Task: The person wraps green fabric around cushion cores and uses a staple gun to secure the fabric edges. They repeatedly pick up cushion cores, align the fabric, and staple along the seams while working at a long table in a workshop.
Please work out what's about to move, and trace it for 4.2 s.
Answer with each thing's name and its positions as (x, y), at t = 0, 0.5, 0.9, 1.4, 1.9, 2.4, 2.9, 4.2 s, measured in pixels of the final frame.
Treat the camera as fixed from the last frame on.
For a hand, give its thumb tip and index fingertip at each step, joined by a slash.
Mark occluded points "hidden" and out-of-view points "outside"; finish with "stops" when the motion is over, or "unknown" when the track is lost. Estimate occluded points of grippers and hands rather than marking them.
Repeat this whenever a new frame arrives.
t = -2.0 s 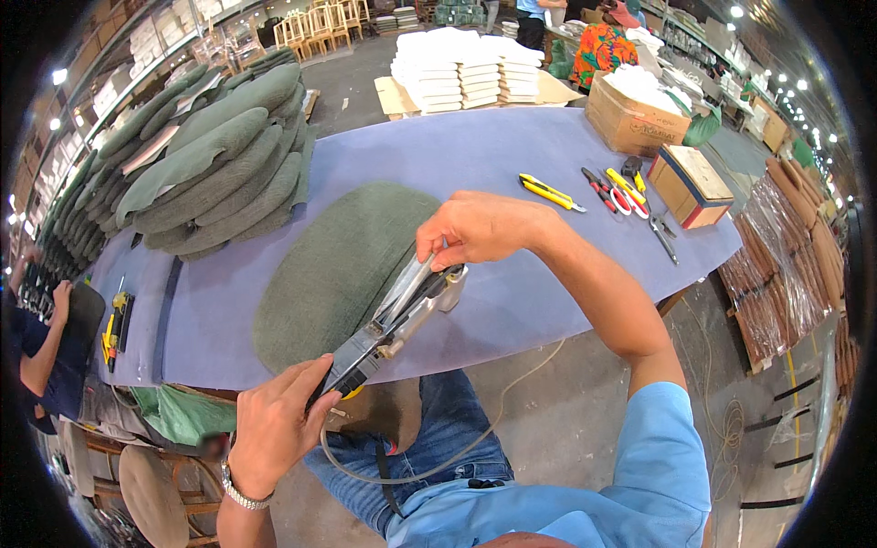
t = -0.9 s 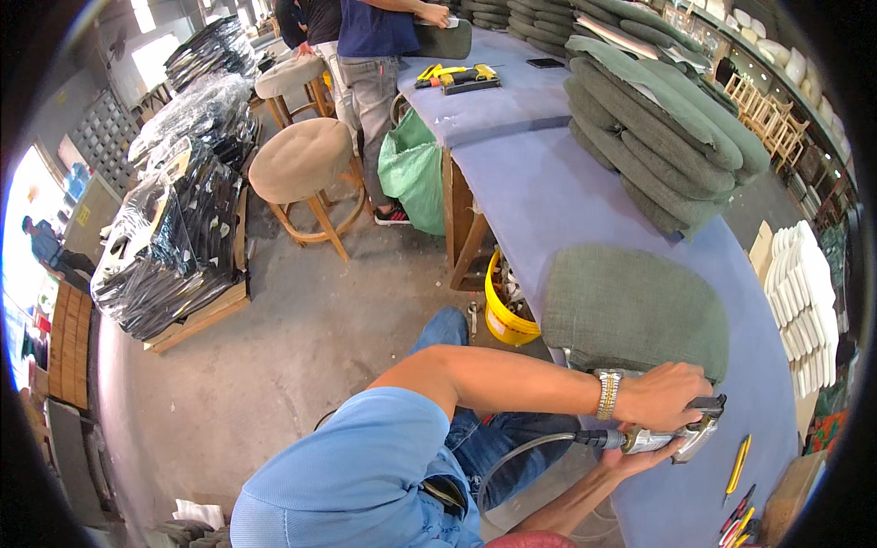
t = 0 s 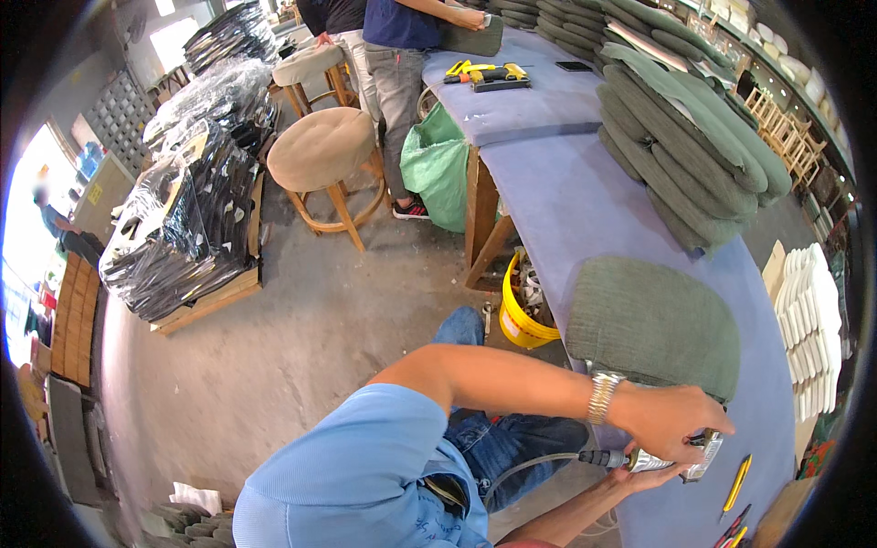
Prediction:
silver pneumatic staple gun: (681, 456) (684, 447) (679, 448) (673, 449) (672, 445) (677, 450) (661, 449) (634, 403)
green fabric-covered cushion: (652, 329) (652, 329) (652, 329) (652, 329) (659, 332) (673, 331) (662, 345) (675, 345)
left hand: (687, 456)/(728, 426) (357, 464)/(625, 527) (422, 506)/(718, 432) (594, 459)/(715, 358) (560, 352)/(622, 332) (603, 351)/(651, 311) (571, 352)/(630, 306) (608, 347)/(644, 294)
right hand: (693, 463)/(692, 435) (691, 466)/(682, 440) (692, 463)/(687, 437) (689, 461)/(690, 434) (688, 457)/(690, 430) (693, 466)/(699, 438) (634, 455)/(662, 443) (599, 411)/(616, 396)

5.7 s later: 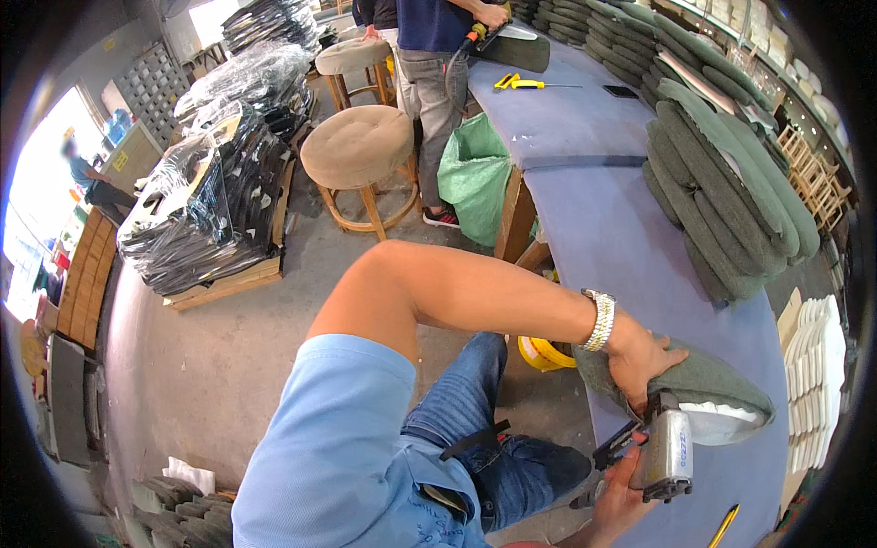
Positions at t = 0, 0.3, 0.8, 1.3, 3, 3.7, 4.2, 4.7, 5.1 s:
silver pneumatic staple gun: (663, 448) (656, 456) (627, 461) (613, 455) (593, 449) (590, 456) (627, 508) (692, 528) hidden
green fabric-covered cushion: (689, 390) (702, 406) (702, 402) (697, 405) (693, 402) (688, 393) (675, 400) (652, 393) (649, 363)
left hand: (629, 417)/(678, 348) (622, 405)/(675, 348) (616, 382)/(672, 338) (605, 377)/(668, 340) (591, 376)/(660, 344) (583, 375)/(651, 339) (578, 387)/(641, 355) (577, 409)/(630, 394) (593, 364)/(632, 364)
right hand: (635, 451)/(644, 439) (624, 454)/(641, 441) (602, 463)/(625, 448) (576, 464)/(618, 444) (567, 450)/(610, 428) (565, 452)/(605, 431) (612, 507)/(638, 494) (720, 499)/(732, 492) (734, 428)/(738, 433)

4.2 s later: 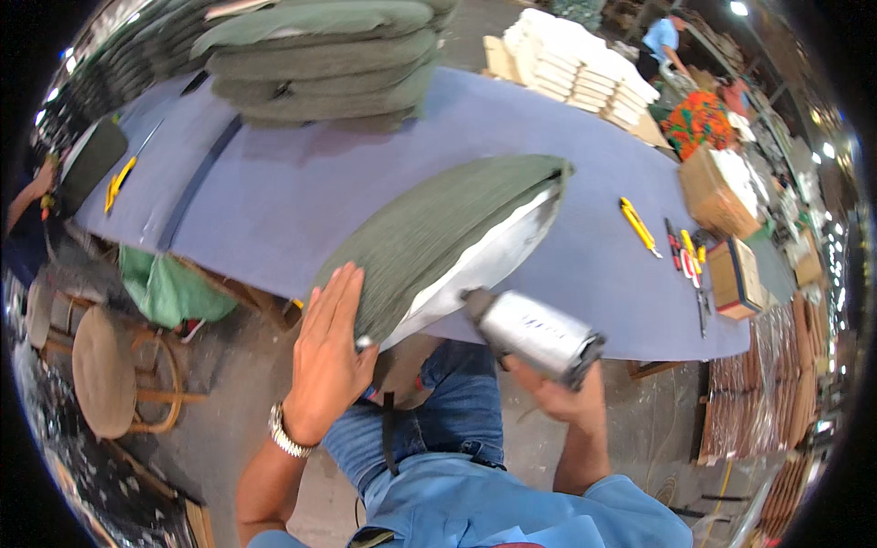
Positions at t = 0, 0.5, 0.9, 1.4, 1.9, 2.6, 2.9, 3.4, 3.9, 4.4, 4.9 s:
silver pneumatic staple gun: (534, 336) (606, 256) hidden hidden hidden hidden (606, 257) stops
green fabric-covered cushion: (441, 247) (419, 265) (396, 242) (381, 230) (389, 233) (372, 178) (544, 177) (495, 208) (577, 139) (535, 161) (546, 166)
yellow and black utility knife: (637, 225) (637, 225) (637, 225) (637, 225) (637, 225) (637, 225) (637, 225) (637, 225) (626, 228) (648, 172) (601, 98)
left hand: (363, 343)/(360, 269) (394, 344)/(403, 291) (367, 294)/(385, 261) (326, 273)/(290, 214) (318, 277)/(288, 215) (330, 216)/(282, 120) (540, 114)/(491, 84) (515, 196)/(496, 190) (548, 108)/(542, 67) (524, 97)/(505, 89) (522, 96)/(517, 102)
right hand: (516, 366)/(521, 332) (602, 214)/(604, 199) (541, 169)/(550, 165) (542, 189)/(549, 185) (514, 193)/(520, 183) (524, 207)/(517, 227) (550, 221)/(509, 257) (529, 219)/(510, 230) (622, 247)/(632, 236) (630, 170)/(625, 176) (572, 95)/(562, 95)

